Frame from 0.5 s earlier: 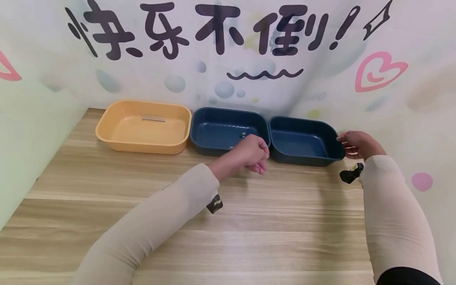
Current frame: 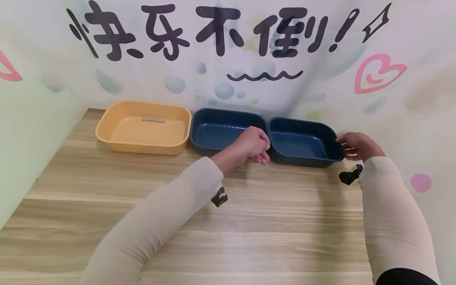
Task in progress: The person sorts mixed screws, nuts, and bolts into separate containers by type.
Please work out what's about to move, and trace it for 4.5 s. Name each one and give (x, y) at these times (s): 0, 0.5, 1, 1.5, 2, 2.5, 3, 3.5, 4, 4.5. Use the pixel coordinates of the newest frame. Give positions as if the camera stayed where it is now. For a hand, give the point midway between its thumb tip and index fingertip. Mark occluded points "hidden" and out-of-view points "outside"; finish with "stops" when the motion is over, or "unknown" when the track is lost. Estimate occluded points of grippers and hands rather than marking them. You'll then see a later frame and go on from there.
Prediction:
left hand: (268, 147) (273, 139) (282, 139) (281, 136) (281, 137) (281, 138) (276, 137) (269, 137) (261, 146) (248, 150)

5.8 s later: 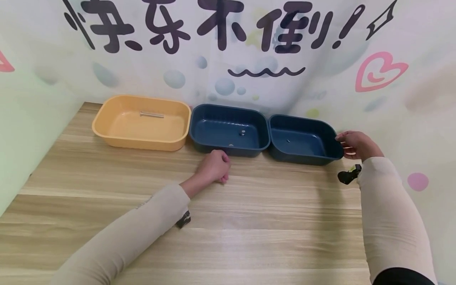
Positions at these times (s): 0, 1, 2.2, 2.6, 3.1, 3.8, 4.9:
left hand: (228, 165) (225, 168) (231, 171) (242, 166) (260, 151) (277, 144) (286, 142)

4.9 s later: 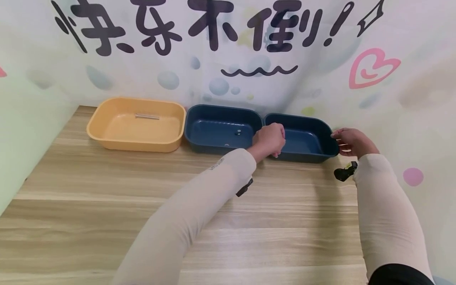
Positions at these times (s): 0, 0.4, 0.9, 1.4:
left hand: (281, 141) (276, 140) (270, 136) (252, 126)
right hand: (330, 136) (330, 137) (329, 134) (330, 124)

